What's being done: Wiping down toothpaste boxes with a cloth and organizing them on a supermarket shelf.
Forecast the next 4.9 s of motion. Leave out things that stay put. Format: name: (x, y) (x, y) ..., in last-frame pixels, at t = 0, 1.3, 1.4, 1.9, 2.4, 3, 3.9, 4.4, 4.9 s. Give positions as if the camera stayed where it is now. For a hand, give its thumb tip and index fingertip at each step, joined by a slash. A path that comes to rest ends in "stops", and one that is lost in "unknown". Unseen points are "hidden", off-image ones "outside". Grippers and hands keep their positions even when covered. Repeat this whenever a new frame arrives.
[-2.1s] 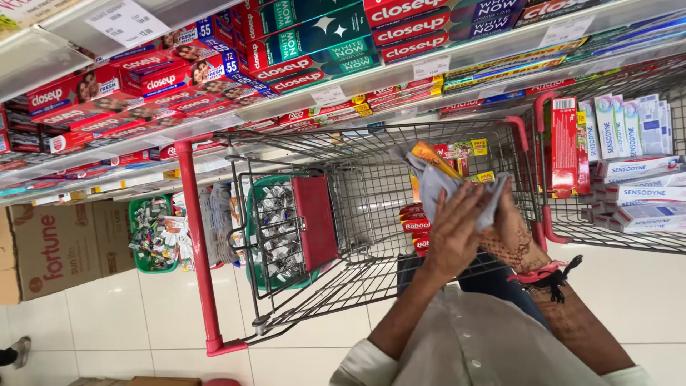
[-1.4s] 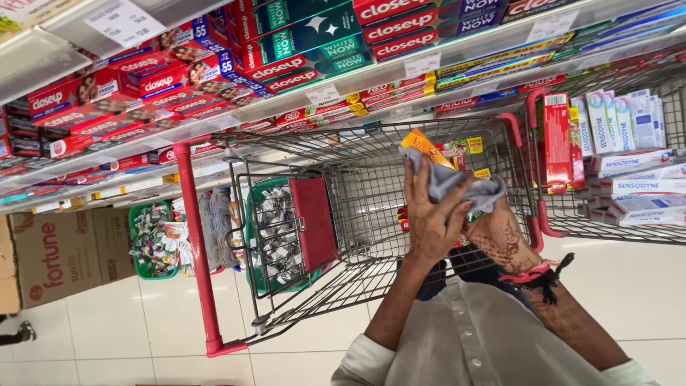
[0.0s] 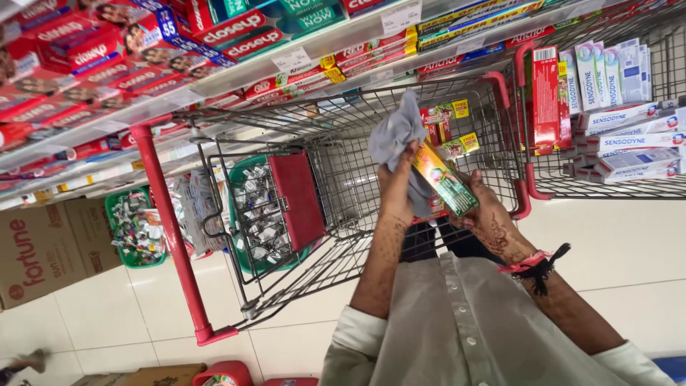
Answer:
grey cloth: (398, 137) (365, 136) (371, 137) (427, 165) (336, 172) stops
yellow-green Meswak toothpaste boxes: (442, 178) (426, 174) (432, 173) (435, 133) (421, 143) outside outside outside outside
left hand: (412, 148)/(410, 140) (387, 152)/(376, 143) (396, 145)/(391, 138) (445, 183)/(436, 169) (374, 155)/(347, 127) outside outside outside outside
right hand: (478, 169)/(441, 184) (454, 182)/(443, 166) (452, 179)/(445, 166) (461, 167)/(450, 155) (458, 162)/(447, 130) outside outside outside outside

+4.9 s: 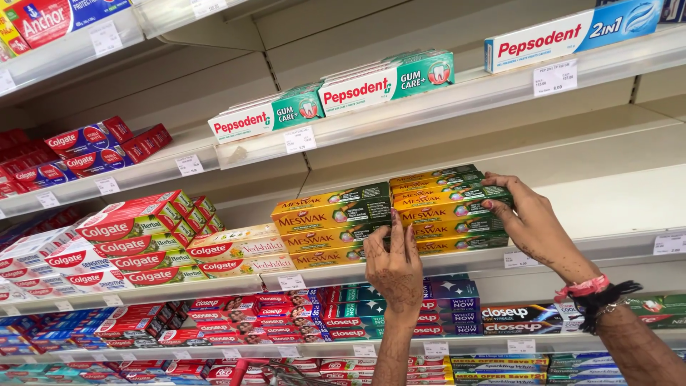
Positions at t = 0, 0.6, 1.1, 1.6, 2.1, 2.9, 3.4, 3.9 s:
yellow-green Meswak toothpaste boxes: (451, 207) (452, 243) stops
left hand: (410, 231)/(395, 213) (407, 364)/(387, 343) outside outside outside outside outside outside
right hand: (491, 202)/(490, 181) (549, 317)/(566, 300) outside outside outside outside outside outside

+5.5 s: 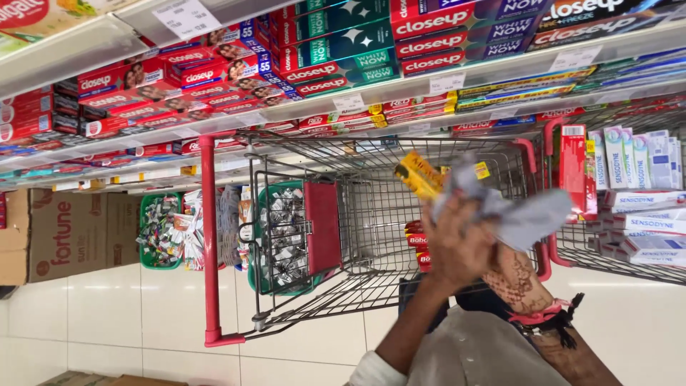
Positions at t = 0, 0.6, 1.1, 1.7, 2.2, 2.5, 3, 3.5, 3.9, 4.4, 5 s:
grey cloth: (498, 206) (437, 207) (411, 227) hidden hidden hidden hidden hidden hidden hidden hidden
yellow-green Meswak toothpaste boxes: (448, 197) (457, 238) (455, 220) (540, 79) outside outside outside outside outside outside hidden
left hand: (487, 232)/(483, 222) (407, 195)/(422, 191) (392, 193)/(404, 186) (453, 99)/(441, 63) outside outside outside outside outside outside (468, 183)/(462, 159)
right hand: (493, 232)/(483, 221) (501, 226)/(484, 230) (494, 228)/(486, 223) (593, 96)/(639, 38) outside outside outside outside outside outside (584, 114)/(589, 110)

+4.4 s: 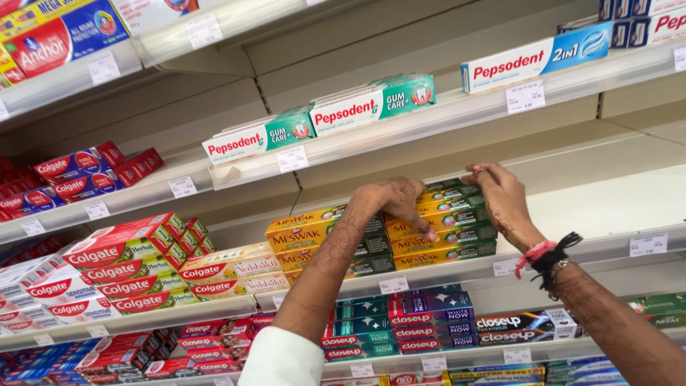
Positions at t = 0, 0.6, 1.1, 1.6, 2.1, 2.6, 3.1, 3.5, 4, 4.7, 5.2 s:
left hand: (435, 241)/(418, 198) outside outside outside outside outside outside outside outside outside outside
right hand: (482, 171)/(471, 169) (531, 359)/(532, 356) outside outside outside outside outside outside outside outside outside

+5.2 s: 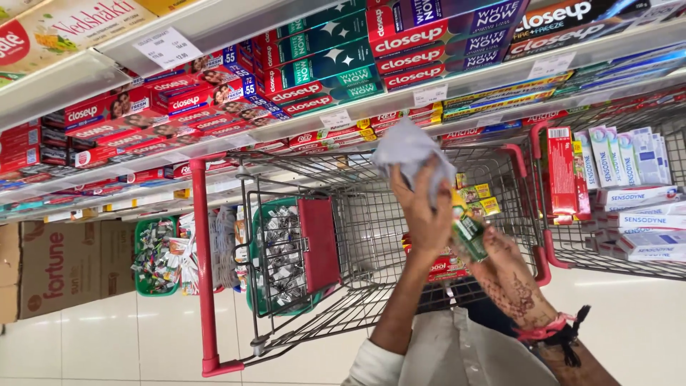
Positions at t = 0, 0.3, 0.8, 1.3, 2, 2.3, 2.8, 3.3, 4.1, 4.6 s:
grey cloth: (411, 153) (443, 165) (438, 178) (427, 176) (407, 218) stops
yellow-green Meswak toothpaste boxes: (454, 214) (453, 225) (456, 227) (450, 222) (461, 200) (484, 157) outside outside outside outside
left hand: (450, 185)/(440, 159) (439, 169)/(419, 150) (400, 173)/(402, 162) (409, 183)/(419, 167) (414, 190)/(411, 169) (421, 163)/(409, 135) outside outside outside outside
right hand: (490, 228)/(467, 217) (482, 234)/(455, 232) (492, 238)/(473, 232) (480, 234)/(456, 243) (497, 216)/(490, 192) (525, 171)/(565, 138) outside outside outside outside

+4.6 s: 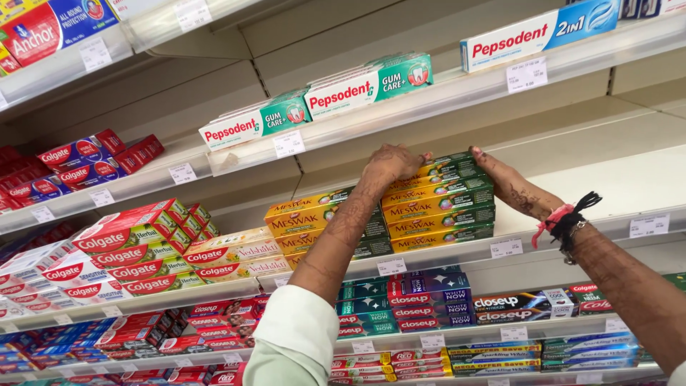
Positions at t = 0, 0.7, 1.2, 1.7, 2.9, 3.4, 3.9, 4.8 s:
left hand: (429, 154)/(403, 156) (437, 154)/(409, 159) (447, 182)/(421, 167) (430, 230)/(432, 170) outside outside outside outside
right hand: (480, 152)/(462, 156) (484, 152)/(466, 155) (476, 164)/(476, 155) (471, 204)/(464, 160) outside outside outside outside

